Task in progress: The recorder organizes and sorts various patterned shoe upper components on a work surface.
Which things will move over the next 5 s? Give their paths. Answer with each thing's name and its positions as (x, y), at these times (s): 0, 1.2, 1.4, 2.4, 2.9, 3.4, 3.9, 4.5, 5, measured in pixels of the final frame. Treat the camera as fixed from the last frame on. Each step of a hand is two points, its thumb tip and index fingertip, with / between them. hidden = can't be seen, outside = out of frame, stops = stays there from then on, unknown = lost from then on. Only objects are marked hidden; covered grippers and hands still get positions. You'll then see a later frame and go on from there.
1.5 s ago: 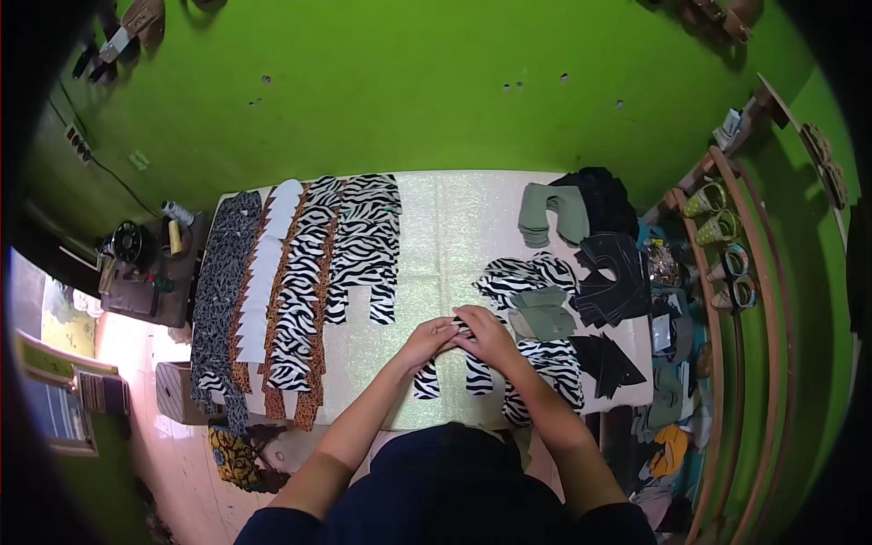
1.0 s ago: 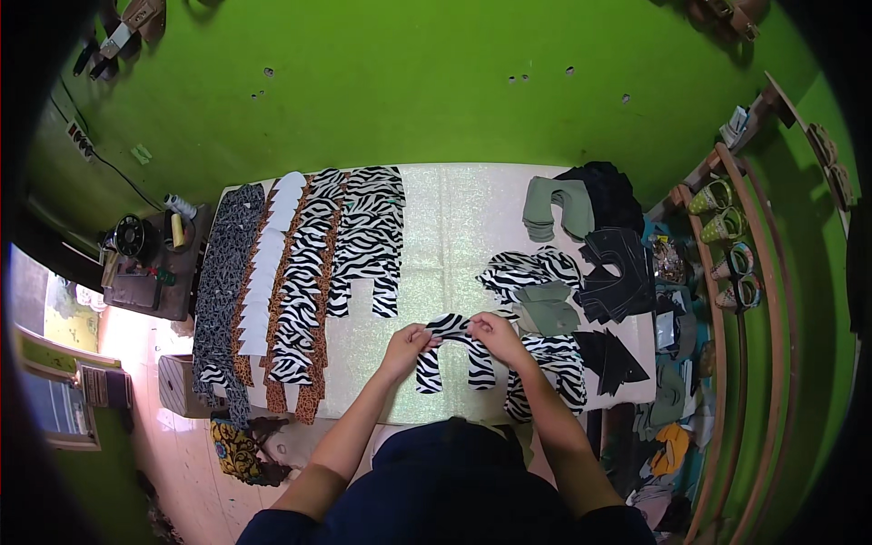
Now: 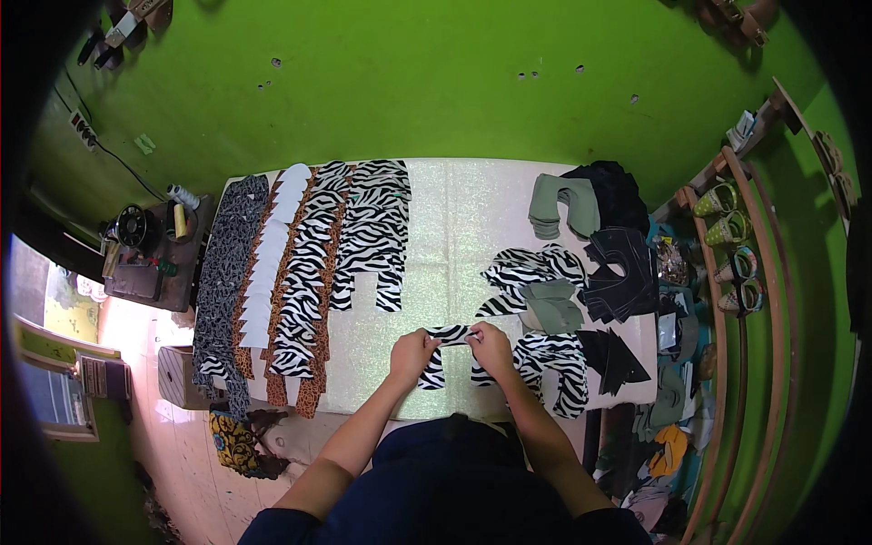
U-shaped zebra-print shoe upper: (454, 341) (457, 337) (456, 336) (399, 305) (370, 282) stops
small zebra-print fabric strip: (451, 334) (456, 333) (454, 333) (394, 301) (368, 278) stops
left hand: (439, 340)/(426, 346) (435, 344)/(418, 333) (434, 343)/(417, 331) (374, 311)/(364, 296) (353, 290)/(351, 279) (351, 296)/(358, 289) (417, 343)/(421, 334) (537, 379)/(525, 344) (526, 364)/(517, 337)
right hand: (466, 339)/(473, 329) (474, 340)/(488, 329) (473, 337)/(488, 323) (422, 308)/(428, 299) (400, 290)/(409, 273) (403, 290)/(420, 263) (439, 348)/(439, 332) (554, 375)/(562, 350) (551, 361)/(558, 346)

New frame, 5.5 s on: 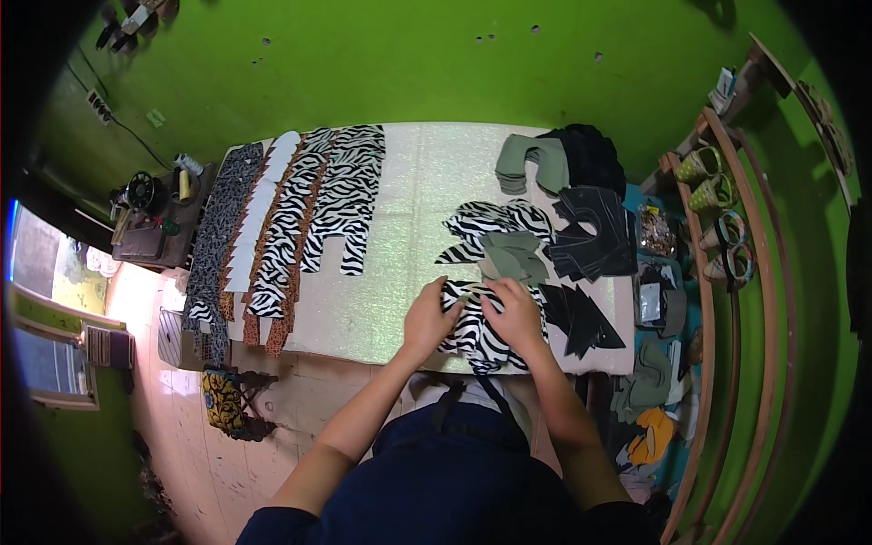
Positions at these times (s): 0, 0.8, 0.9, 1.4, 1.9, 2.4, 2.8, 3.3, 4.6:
U-shaped zebra-print shoe upper: (470, 293) (421, 280) (423, 281) (416, 278) (414, 284) (413, 286) (415, 287) (414, 285) (338, 245)
small zebra-print fabric strip: hidden (449, 254) (441, 255) (403, 262) (407, 277) (407, 279) (410, 280) (410, 279) (335, 240)
left hand: (460, 305)/(442, 277) (402, 282)/(392, 268) (410, 276)/(404, 269) (390, 265)/(396, 272) (396, 286)/(389, 296) (396, 287)/(384, 292) (398, 290)/(389, 294) (397, 289)/(387, 294) (324, 249)/(320, 241)
right hand: (485, 299)/(488, 284) (462, 266)/(459, 253) (457, 265)/(453, 254) (427, 271)/(434, 267) (433, 279)/(437, 280) (436, 285)/(447, 274) (433, 292)/(447, 281) (434, 292)/(443, 287) (366, 254)/(371, 240)

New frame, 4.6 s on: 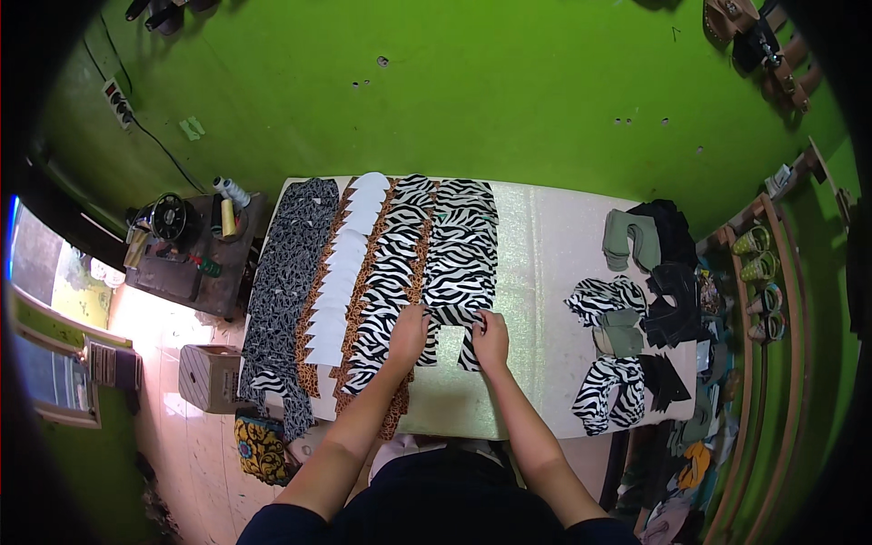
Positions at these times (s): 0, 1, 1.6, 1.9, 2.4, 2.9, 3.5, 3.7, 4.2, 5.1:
U-shaped zebra-print shoe upper: hidden (616, 372) (612, 372) (610, 379) (530, 346) (552, 357) stops
small zebra-print fabric strip: hidden hidden hidden hidden (594, 295) (582, 298) (590, 294) (586, 300) (595, 303) (614, 319)
left hand: (428, 317)/(423, 308) (524, 363)/(521, 348) (594, 382)/(582, 364) (595, 386)/(576, 366) (520, 355)/(501, 337) (565, 330)/(552, 309) (580, 300)/(573, 279) (577, 309)/(572, 286) (581, 319)/(581, 297) (607, 299)/(601, 281)
right hand: (475, 324)/(480, 309) (527, 365)/(525, 348) (614, 382)/(619, 368) (615, 381)/(616, 369) (537, 352)/(536, 339) (586, 292)/(601, 281) (600, 295)/(607, 289) (594, 309)/(598, 306) (605, 313)/(606, 309) (618, 332)/(618, 327)

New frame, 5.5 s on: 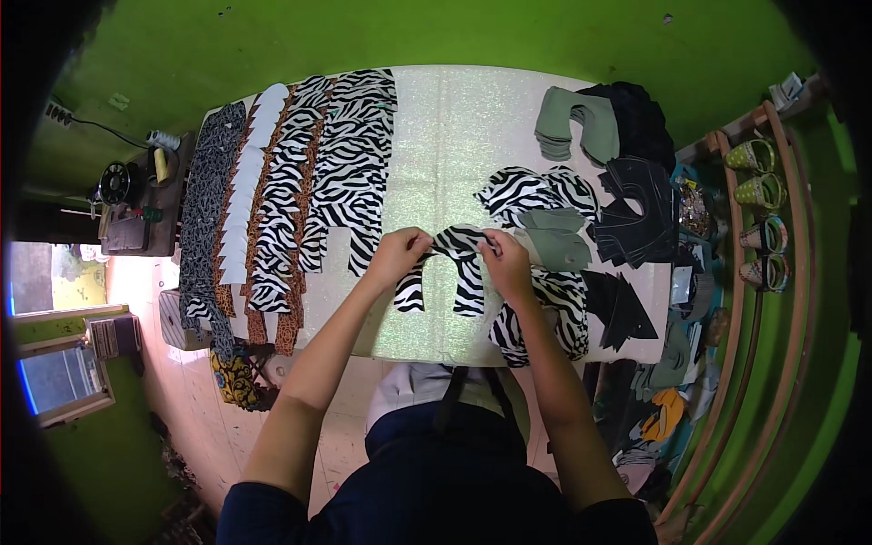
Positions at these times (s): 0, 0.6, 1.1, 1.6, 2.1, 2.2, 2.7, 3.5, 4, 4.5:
U-shaped zebra-print shoe upper: (456, 259) (440, 257) (440, 256) (443, 255) (447, 258) (449, 255) (422, 277) (334, 232) stops
small zebra-print fabric strip: (459, 241) (439, 253) (440, 252) (443, 250) (446, 253) (448, 251) (422, 272) (333, 228) stops
left hand: (430, 239)/(426, 243) (416, 259)/(411, 259) (416, 263)/(401, 252) (412, 256)/(406, 241) (431, 260)/(421, 236) (433, 258)/(424, 234) (407, 285)/(402, 270) (324, 240)/(321, 219) (349, 266)/(345, 236) (465, 297)/(465, 281)
right hand: (481, 243)/(484, 234) (461, 258)/(470, 252) (463, 261)/(489, 256) (467, 261)/(485, 251) (461, 266)/(471, 242) (464, 265)/(474, 244) (444, 281)/(450, 263) (376, 242)/(380, 221) (351, 262)/(359, 234) (474, 294)/(476, 285)

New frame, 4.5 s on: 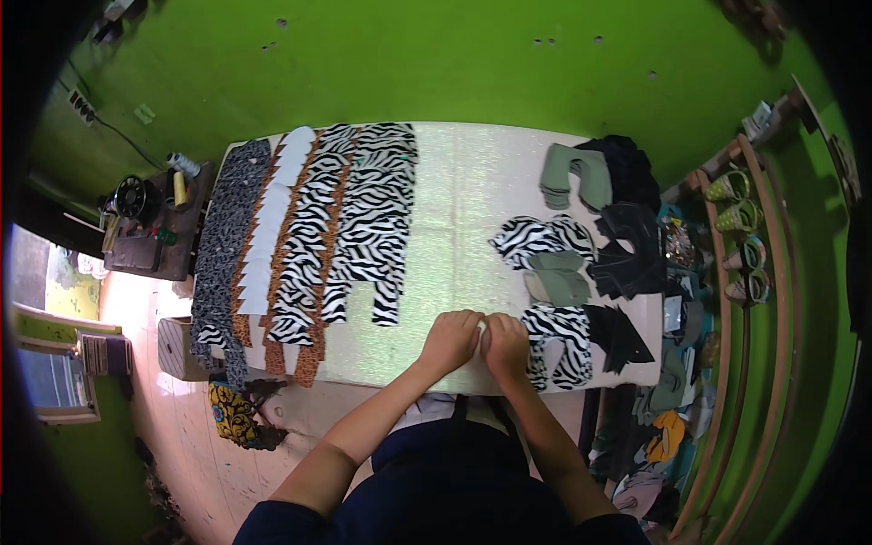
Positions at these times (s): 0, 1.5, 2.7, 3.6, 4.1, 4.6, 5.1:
U-shaped zebra-print shoe upper: (556, 323) (445, 284) (467, 288) (457, 294) (453, 291) (452, 297) (377, 297)
small zebra-print fabric strip: hidden hidden (463, 267) (457, 289) (453, 287) (451, 293) (377, 293)
left hand: (479, 332)/(479, 317) (440, 296)/(422, 278) (453, 274)/(451, 270) (433, 298)/(429, 288) (430, 293)/(424, 270) (428, 301)/(428, 292) (356, 303)/(345, 283)
right hand: (488, 329)/(489, 321) (461, 291)/(462, 276) (469, 270)/(471, 252) (472, 301)/(485, 294) (473, 298)/(484, 283) (466, 302)/(473, 290) (397, 306)/(407, 291)

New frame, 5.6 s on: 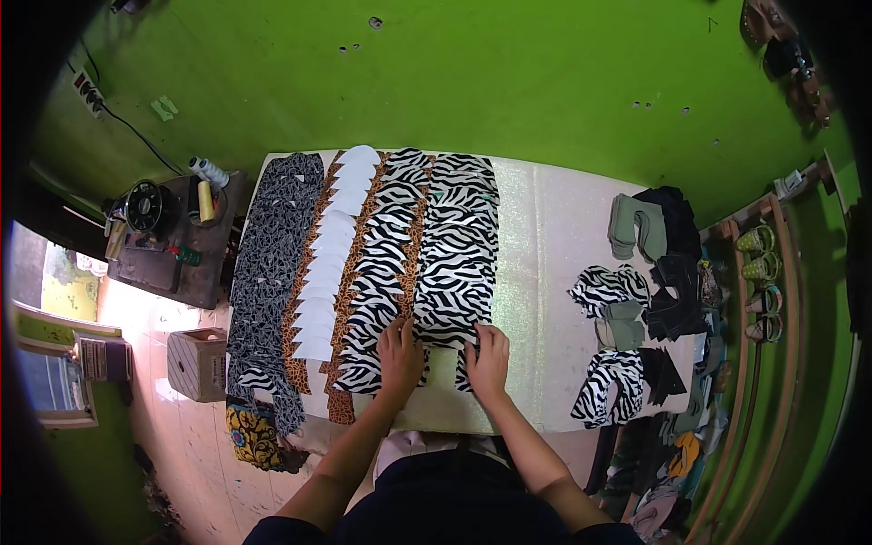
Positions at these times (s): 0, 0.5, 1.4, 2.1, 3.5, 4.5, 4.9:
U-shaped zebra-print shoe upper: hidden (616, 368) (609, 379) (531, 338) (537, 345) stops
left hand: (418, 342)/(410, 320) (448, 366)/(439, 339) (593, 391)/(583, 369) (520, 349)/(503, 335) (514, 344)/(507, 334) (521, 342)/(519, 320) (517, 341)/(514, 324)
right hand: (470, 345)/(479, 325) (455, 367)/(458, 339) (614, 388)/(618, 374) (540, 343)/(539, 330) (541, 346)/(544, 328) (545, 348)/(565, 334) (547, 344)/(565, 336)

